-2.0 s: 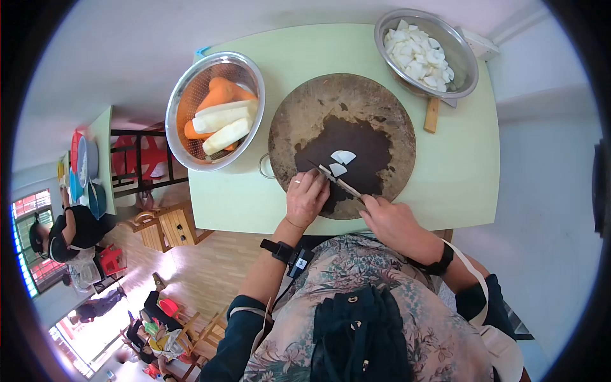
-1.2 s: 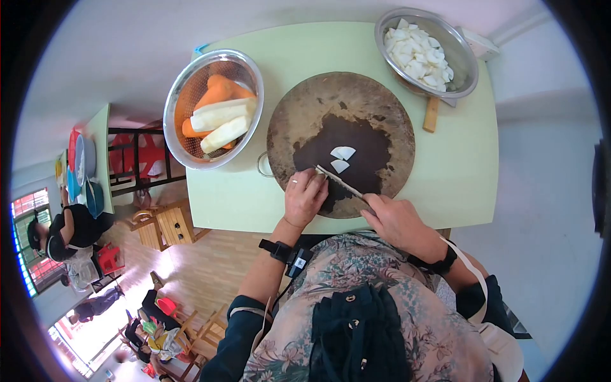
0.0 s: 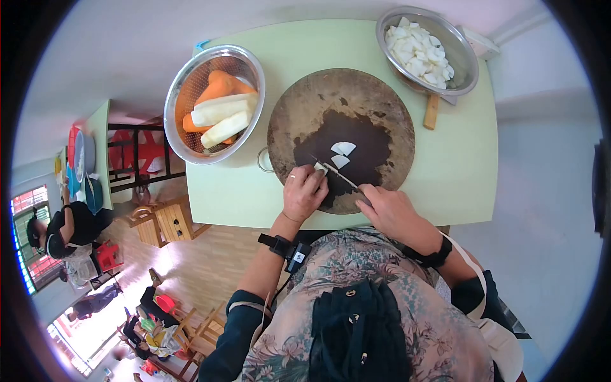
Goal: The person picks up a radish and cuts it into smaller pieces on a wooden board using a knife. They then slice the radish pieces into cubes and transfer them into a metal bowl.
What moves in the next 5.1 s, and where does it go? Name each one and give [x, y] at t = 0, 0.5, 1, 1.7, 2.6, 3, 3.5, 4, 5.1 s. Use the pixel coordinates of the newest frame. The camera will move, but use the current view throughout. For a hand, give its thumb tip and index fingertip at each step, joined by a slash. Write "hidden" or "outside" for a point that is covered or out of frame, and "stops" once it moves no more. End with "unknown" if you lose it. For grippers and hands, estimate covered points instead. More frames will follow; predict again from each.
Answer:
cleaver with dark patterned blade: [340, 176] [343, 181] [323, 172] [364, 132] [366, 129] [360, 124] [375, 125] [384, 135] hidden
bunch of thin white radish slices: [342, 154] [342, 154] [342, 154] [344, 153] [356, 164] [352, 162] [350, 150] [365, 167] [371, 157]
left hand: [322, 179]/[322, 173] [322, 180]/[322, 173] [322, 182]/[322, 174] [315, 131]/[317, 123] [332, 140]/[343, 139] [344, 142]/[355, 139] [346, 149]/[352, 147] [362, 159]/[357, 141] [363, 183]/[369, 143]
right hand: [359, 204]/[368, 197] [367, 212]/[374, 200] [343, 197]/[353, 192] [387, 163]/[384, 167] [388, 154]/[391, 154] [381, 151]/[385, 150] [395, 151]/[397, 151] [400, 163]/[402, 164] unknown

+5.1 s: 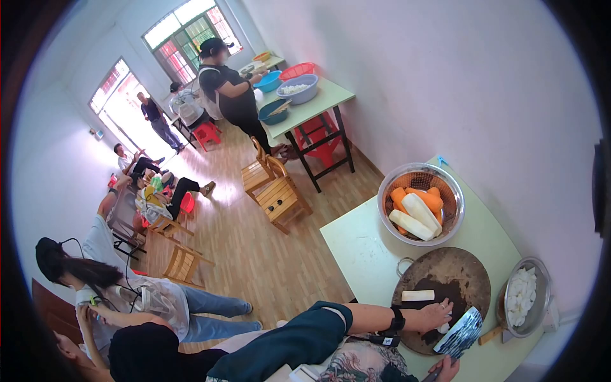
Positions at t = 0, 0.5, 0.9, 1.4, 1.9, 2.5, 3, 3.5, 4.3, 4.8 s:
cleaver with dark patterned blade: hidden [458, 344] [444, 339] [439, 335] [437, 341] [529, 326] [542, 312] [475, 309] [442, 308] [445, 312]
long peeled white radish wedge: [417, 296] [417, 296] [417, 296] [417, 296] [417, 296] [424, 294] [424, 294] [433, 298] stops
bunch of thin white radish slices: [444, 325] [444, 326] [441, 328] [437, 330] [441, 330] [533, 317] hidden hidden hidden hidden
left hand: [420, 334]/[449, 317] [422, 334]/[449, 317] [426, 335]/[448, 319] [432, 327]/[441, 322] [436, 330]/[454, 320] [420, 298]/[425, 290] [416, 302]/[425, 291] [426, 305]/[435, 294] [432, 305]/[438, 300] [432, 305]/[439, 300]

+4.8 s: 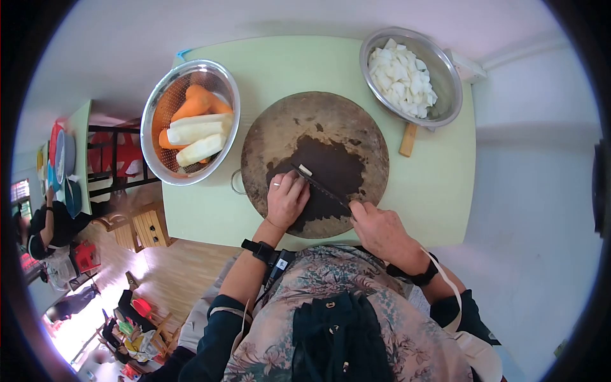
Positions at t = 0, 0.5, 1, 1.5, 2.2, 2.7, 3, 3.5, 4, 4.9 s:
cleaver with dark patterned blade: [323, 188] [311, 177] [324, 181] [322, 193] [319, 186] [317, 176] [322, 181] [315, 193] [314, 186] [321, 197]
right hand: [357, 222]/[358, 214] [347, 210]/[345, 201] [348, 209]/[351, 199] [358, 226]/[357, 218] [337, 210]/[339, 200] [336, 208]/[337, 187] [343, 214]/[344, 193] [344, 228]/[343, 208] [337, 218]/[337, 199] [349, 232]/[349, 211]

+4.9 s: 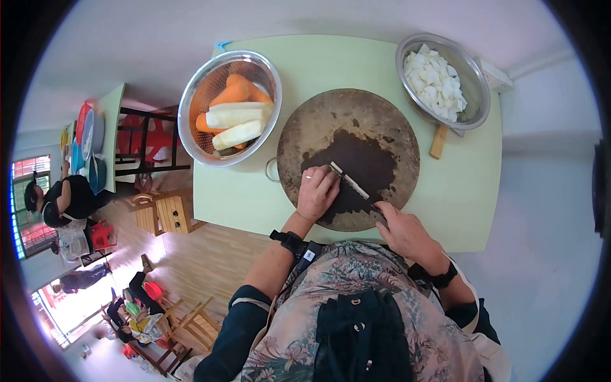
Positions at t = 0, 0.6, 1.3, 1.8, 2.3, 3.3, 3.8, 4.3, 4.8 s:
cleaver with dark patterned blade: [354, 188] [337, 168] [333, 167] [357, 156] [462, 76] [351, 179] [348, 189] [349, 187] [334, 166]
right hand: [379, 224]/[380, 204] [359, 200]/[358, 179] [353, 204]/[355, 184] [377, 190]/[379, 170] [457, 116]/[463, 105] [366, 211]/[370, 191] [370, 226]/[374, 206] [371, 222]/[374, 205] [359, 201]/[358, 183]

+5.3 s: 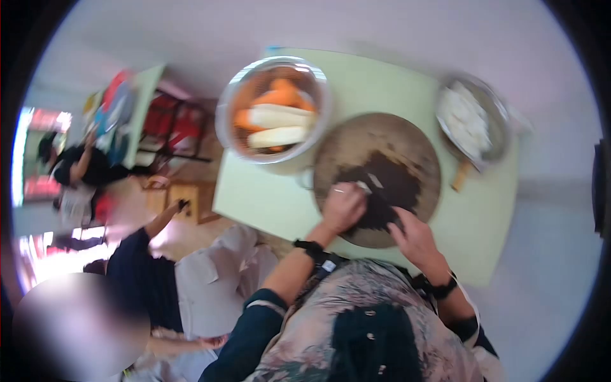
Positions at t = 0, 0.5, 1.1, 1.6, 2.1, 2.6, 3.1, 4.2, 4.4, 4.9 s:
cleaver with dark patterned blade: [379, 194] [379, 209] [367, 194] [378, 210] [374, 203] [373, 193] [490, 119] [372, 208] [371, 206] [368, 201]
right hand: [390, 227]/[395, 210] [395, 247]/[400, 230] [380, 226]/[386, 212] [393, 242]/[397, 226] [389, 239]/[394, 224] [387, 230]/[394, 214] [485, 160]/[492, 150] [388, 243]/[393, 225] [388, 243]/[393, 227] [383, 237]/[390, 225]

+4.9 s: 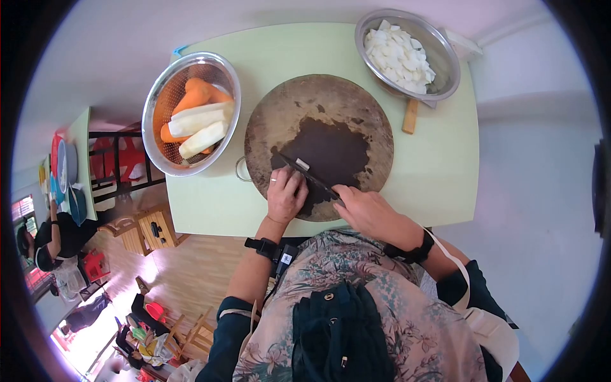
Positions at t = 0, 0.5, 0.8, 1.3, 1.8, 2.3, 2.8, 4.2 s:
cleaver with dark patterned blade: [308, 174] [316, 176] [320, 186] [306, 174] [319, 183] [311, 182] [319, 173] [319, 188]
right hand: [336, 206]/[340, 191] [340, 205]/[343, 188] [350, 218]/[352, 201] [332, 205]/[336, 191] [346, 213]/[347, 195] [342, 215]/[344, 200] [338, 205]/[341, 188] [345, 218]/[345, 200]

